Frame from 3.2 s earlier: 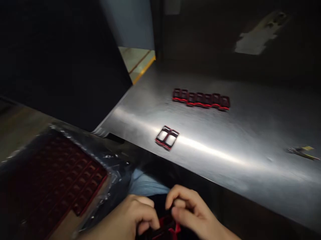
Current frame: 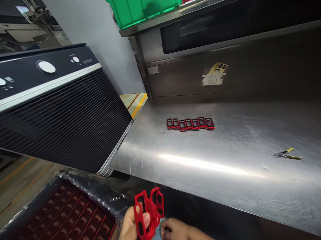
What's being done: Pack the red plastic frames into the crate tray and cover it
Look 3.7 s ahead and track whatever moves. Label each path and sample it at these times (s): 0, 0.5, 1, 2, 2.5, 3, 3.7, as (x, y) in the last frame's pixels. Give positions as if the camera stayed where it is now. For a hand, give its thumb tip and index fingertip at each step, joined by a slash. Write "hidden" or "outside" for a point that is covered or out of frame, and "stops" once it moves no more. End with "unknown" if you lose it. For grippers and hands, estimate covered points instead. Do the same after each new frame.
pair of red and black plastic frames: hidden (140, 224) (139, 229) outside hidden hidden hidden
red and black plastic frame: (176, 123) (176, 123) (176, 123) (176, 123) (176, 123) (176, 123) (171, 130)
red and black plastic frame: (182, 125) (182, 125) (182, 125) (182, 125) (182, 125) (182, 125) (177, 131)
red and black plastic frame: (189, 124) (189, 124) (189, 124) (189, 124) (189, 124) (189, 124) (183, 130)
row of three red and black plastic frames: (202, 123) (202, 123) (202, 123) (202, 123) (202, 123) (202, 123) (191, 130)

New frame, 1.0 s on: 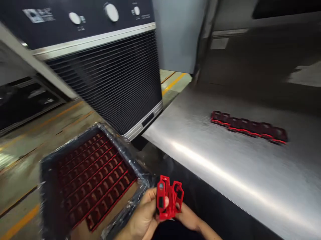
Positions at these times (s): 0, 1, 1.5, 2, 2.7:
pair of red and black plastic frames: (169, 198) (78, 235) hidden hidden hidden
red and black plastic frame: (225, 119) (225, 119) (225, 119) (225, 119) (215, 122)
red and black plastic frame: (234, 124) (234, 124) (234, 124) (234, 124) (224, 126)
red and black plastic frame: (244, 126) (244, 126) (244, 126) (244, 126) (232, 127)
row of three red and black plastic frames: (266, 131) (266, 131) (266, 131) (266, 131) (244, 131)
left hand: (165, 196)/(165, 199) (78, 231)/outside unknown

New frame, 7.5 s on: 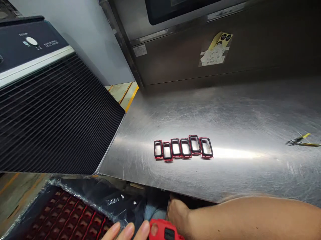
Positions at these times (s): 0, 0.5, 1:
right hand: (176, 232)/(171, 222) (183, 235)/(175, 228) (182, 235)/(177, 228)

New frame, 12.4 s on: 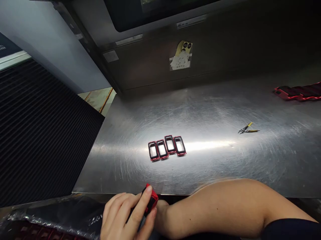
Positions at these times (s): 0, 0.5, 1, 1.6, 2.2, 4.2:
red and black plastic frame: (149, 200) (135, 211) (122, 222) outside outside hidden
red and black plastic frame: (153, 151) (153, 151) (153, 151) (153, 151) (153, 151) (122, 182)

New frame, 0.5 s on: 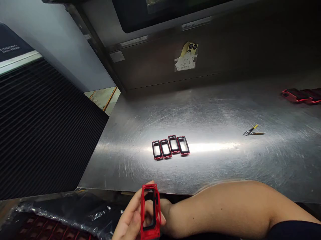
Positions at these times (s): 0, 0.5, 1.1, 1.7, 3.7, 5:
red and black plastic frame: (140, 207) (127, 217) outside outside hidden hidden
red and black plastic frame: (157, 150) (157, 150) (157, 150) (157, 150) (126, 179) outside

